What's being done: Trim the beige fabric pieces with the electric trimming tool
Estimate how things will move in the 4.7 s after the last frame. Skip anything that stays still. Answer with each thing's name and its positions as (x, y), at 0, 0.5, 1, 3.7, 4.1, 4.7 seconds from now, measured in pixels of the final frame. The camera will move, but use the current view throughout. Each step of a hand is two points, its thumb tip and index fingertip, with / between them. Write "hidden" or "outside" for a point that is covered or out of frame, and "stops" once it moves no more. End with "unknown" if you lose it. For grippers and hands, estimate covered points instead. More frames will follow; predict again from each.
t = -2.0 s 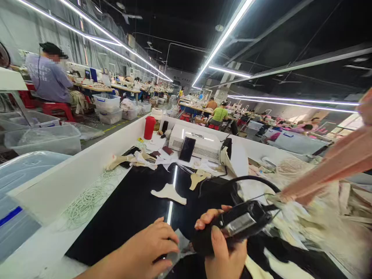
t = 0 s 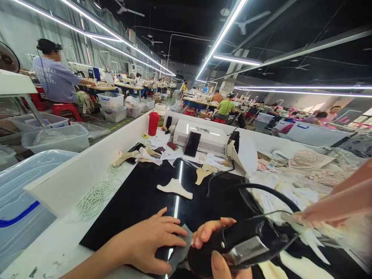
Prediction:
black electric trimming tool: (241, 248) (265, 235) (255, 226) hidden (334, 215) (334, 215)
thin beige fabric piece: (179, 248) (185, 246) (188, 243) (179, 213) (174, 192) (174, 187)
left hand: (168, 275)/(193, 252) (167, 277)/(189, 257) outside/(199, 248) (174, 218)/(173, 205) (169, 194)/(168, 188) (169, 184)/(172, 188)
right hand: (222, 247)/(225, 222) (239, 229)/(247, 217) (234, 222)/(245, 213) unknown

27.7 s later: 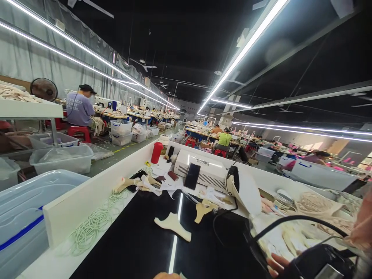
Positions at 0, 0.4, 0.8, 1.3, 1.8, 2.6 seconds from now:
black electric trimming tool: hidden (268, 257) (240, 249) (237, 249) (239, 248) (231, 244)

